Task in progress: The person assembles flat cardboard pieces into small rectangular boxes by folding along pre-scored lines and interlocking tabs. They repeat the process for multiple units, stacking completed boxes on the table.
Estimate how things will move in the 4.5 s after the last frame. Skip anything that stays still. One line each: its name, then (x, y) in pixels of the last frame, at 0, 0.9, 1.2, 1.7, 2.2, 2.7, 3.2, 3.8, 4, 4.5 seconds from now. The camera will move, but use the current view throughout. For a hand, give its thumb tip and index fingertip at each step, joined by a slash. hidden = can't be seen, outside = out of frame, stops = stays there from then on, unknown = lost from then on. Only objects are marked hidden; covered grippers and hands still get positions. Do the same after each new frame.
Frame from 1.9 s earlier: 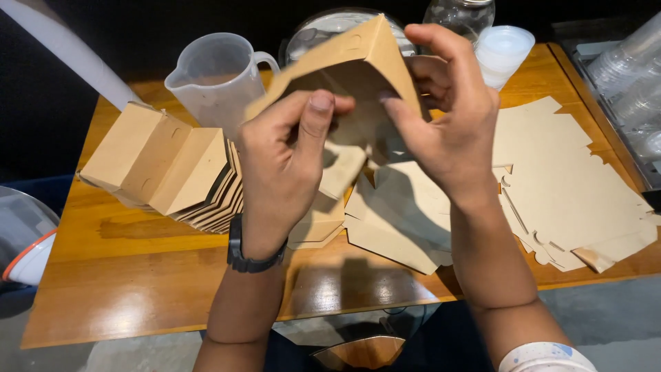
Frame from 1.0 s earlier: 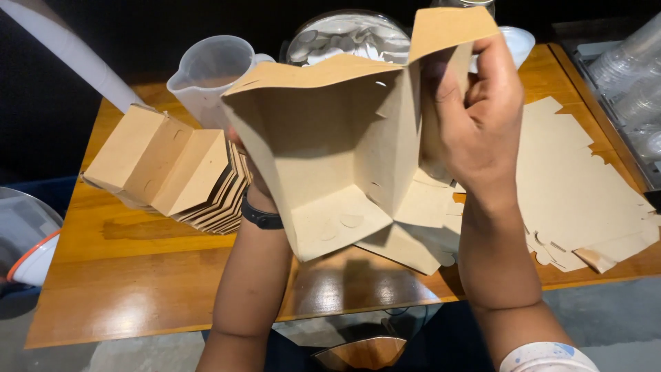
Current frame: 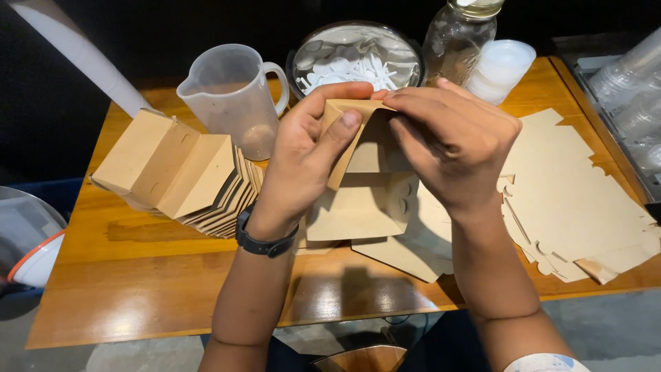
folded brown cardboard box: (364, 170) (370, 162) (381, 190) (405, 280) (399, 332) (314, 180) (308, 196) (306, 201) (303, 201) (316, 197)
left hand: (356, 114)/(368, 90) (336, 110)/(350, 94) (346, 118)/(359, 108) (357, 242)/(358, 249) (335, 284)/(380, 278) (294, 169)/(321, 109) (305, 193)/(328, 133) (297, 199)/(310, 141) (295, 200)/(305, 144) (311, 157)/(283, 136)
right hand: (392, 107)/(390, 104) (431, 109)/(432, 65) (439, 114)/(434, 97) (495, 220)/(472, 226) (469, 290)/(462, 284) (348, 217)/(330, 210) (352, 238)/(340, 218) (324, 187)/(322, 156) (321, 189)/(312, 158) (339, 186)/(320, 148)

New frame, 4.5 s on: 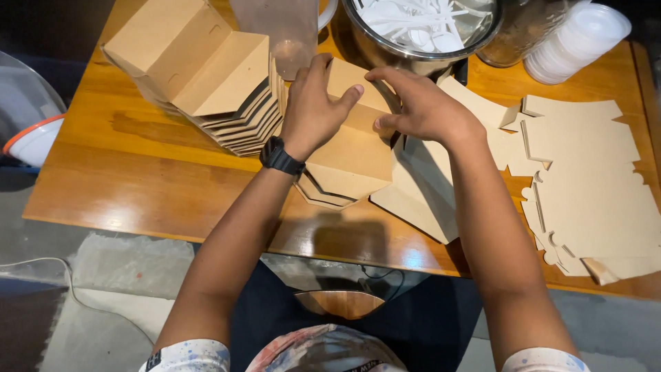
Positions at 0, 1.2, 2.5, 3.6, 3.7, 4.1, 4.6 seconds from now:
folded brown cardboard box: (351, 134) (367, 144) (359, 130) stops
die-cut brown cardboard box blank: (444, 160) (444, 160) (487, 161) (469, 189) (478, 181) (611, 181) hidden
left hand: (358, 87)/(330, 55) (394, 192)/(396, 116) (415, 210)/(411, 185) (416, 223)/(411, 184) (412, 222)/(408, 186) (478, 247)/(474, 183) (568, 103)/outside
right hand: (379, 128)/(368, 79) (430, 111)/(435, 83) (453, 204)/(445, 208) (467, 203)/(460, 205) (495, 190)/(492, 196) (642, 224)/(621, 218) outside

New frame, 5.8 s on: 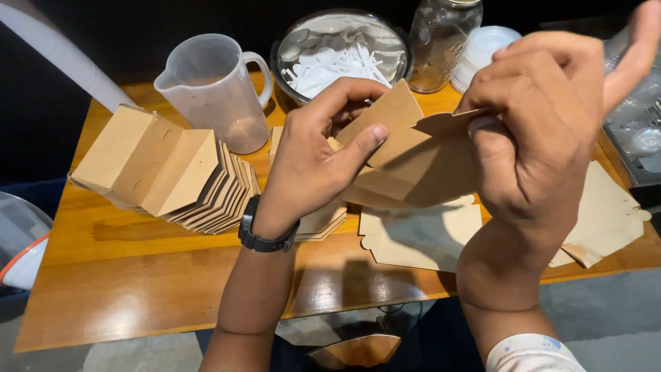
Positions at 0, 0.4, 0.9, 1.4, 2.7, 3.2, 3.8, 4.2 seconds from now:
die-cut brown cardboard box blank: (413, 150) (435, 140) (412, 132) (383, 90) (385, 113) (388, 110) (382, 115) (363, 95)
left hand: (383, 126)/(387, 101) (424, 142)/(426, 111) (386, 119)/(400, 94) (385, 118)/(371, 85) (382, 109)/(376, 83) (378, 100)/(374, 90) (381, 105)/(373, 82) (357, 88)/(332, 111)
right hand: (497, 108)/(469, 116) (442, 132)/(481, 21) (416, 98)/(388, 70) (397, 92)/(431, 60) (413, 76)/(422, 83) (418, 84)/(424, 87) (401, 99)/(411, 103) (381, 156)/(368, 145)

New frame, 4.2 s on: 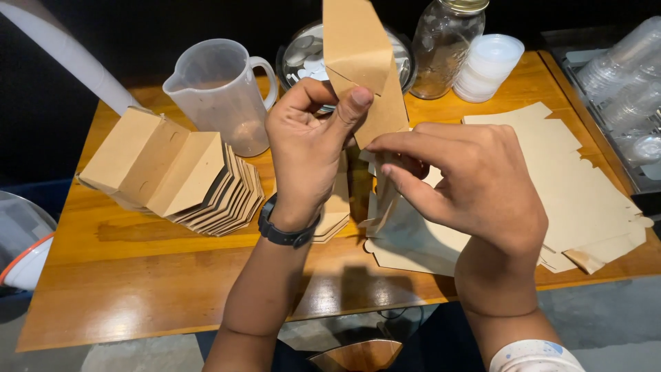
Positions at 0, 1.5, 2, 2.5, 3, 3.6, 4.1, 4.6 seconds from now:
die-cut brown cardboard box blank: (370, 98) (359, 95) (369, 97) (362, 98) (424, 65) (374, 77) (356, 77) (338, 87)
left hand: (365, 92)/(339, 114) (376, 104)/(364, 80) (369, 100)/(368, 89) (386, 117)/(372, 78) (373, 178)/(414, 91) (346, 94)/(346, 47) (362, 110)/(361, 70) (373, 114)/(377, 97)
right hand: (387, 158)/(374, 148) (399, 104)/(413, 88) (405, 102)/(422, 112) (401, 105)/(418, 109) (433, 104)/outside (364, 128)/(366, 83) (401, 117)/(417, 119) (405, 99)/(425, 109)

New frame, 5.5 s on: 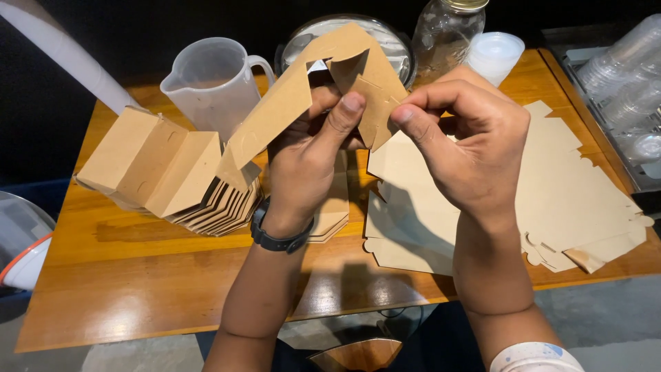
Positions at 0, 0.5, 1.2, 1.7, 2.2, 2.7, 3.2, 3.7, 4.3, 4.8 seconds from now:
die-cut brown cardboard box blank: (336, 88) (337, 88) (333, 110) (336, 115) (324, 97) (327, 101) (318, 96) (320, 81) (372, 127) (341, 81)
left hand: (356, 98)/(368, 111) (370, 117)/(365, 107) (384, 120)/(382, 107) (391, 126)/(361, 103) (367, 121)/(348, 100) (379, 119)/(371, 105) (368, 108)/(355, 109) (381, 121)/(366, 126) (324, 87)/(342, 67) (338, 87)/(326, 67)
right hand: (394, 103)/(406, 112) (411, 92)/(409, 100) (413, 100)/(453, 90) (414, 93)/(469, 84) (416, 100)/(460, 66) (410, 98)/(480, 73) (402, 105)/(471, 82) (402, 133)/(424, 112) (421, 93)/(428, 90) (387, 109)/(393, 102)

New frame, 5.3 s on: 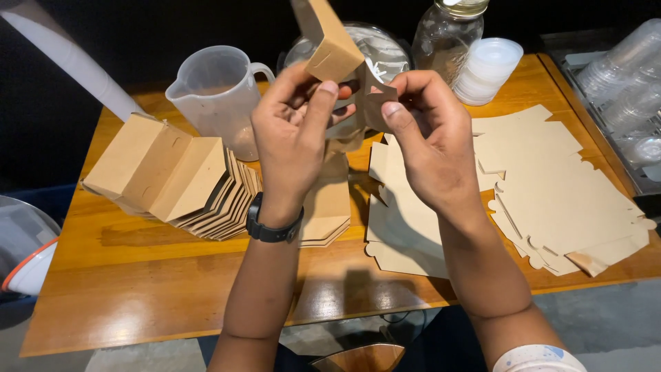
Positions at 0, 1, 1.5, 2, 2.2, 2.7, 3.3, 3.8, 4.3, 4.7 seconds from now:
die-cut brown cardboard box blank: (346, 77) (348, 85) (316, 85) (303, 107) (302, 101) (304, 103) (303, 105) (317, 109) (317, 115) (307, 98)
left hand: (335, 86)/(333, 67) (358, 105)/(354, 104) (356, 106)/(356, 102) (361, 110)/(359, 102) (363, 109)/(359, 102) (370, 120)/(363, 110) (359, 119)/(358, 119) (357, 119)/(356, 110) (366, 118)/(373, 118) (344, 105)/(350, 102)
right hand: (389, 104)/(389, 98) (411, 95)/(408, 90) (399, 91)/(395, 88) (380, 104)/(379, 101) (377, 110)/(377, 109) (383, 114)/(388, 106) (387, 136)/(389, 118) (381, 113)/(409, 101) (395, 116)/(423, 96) (367, 118)/(367, 100)

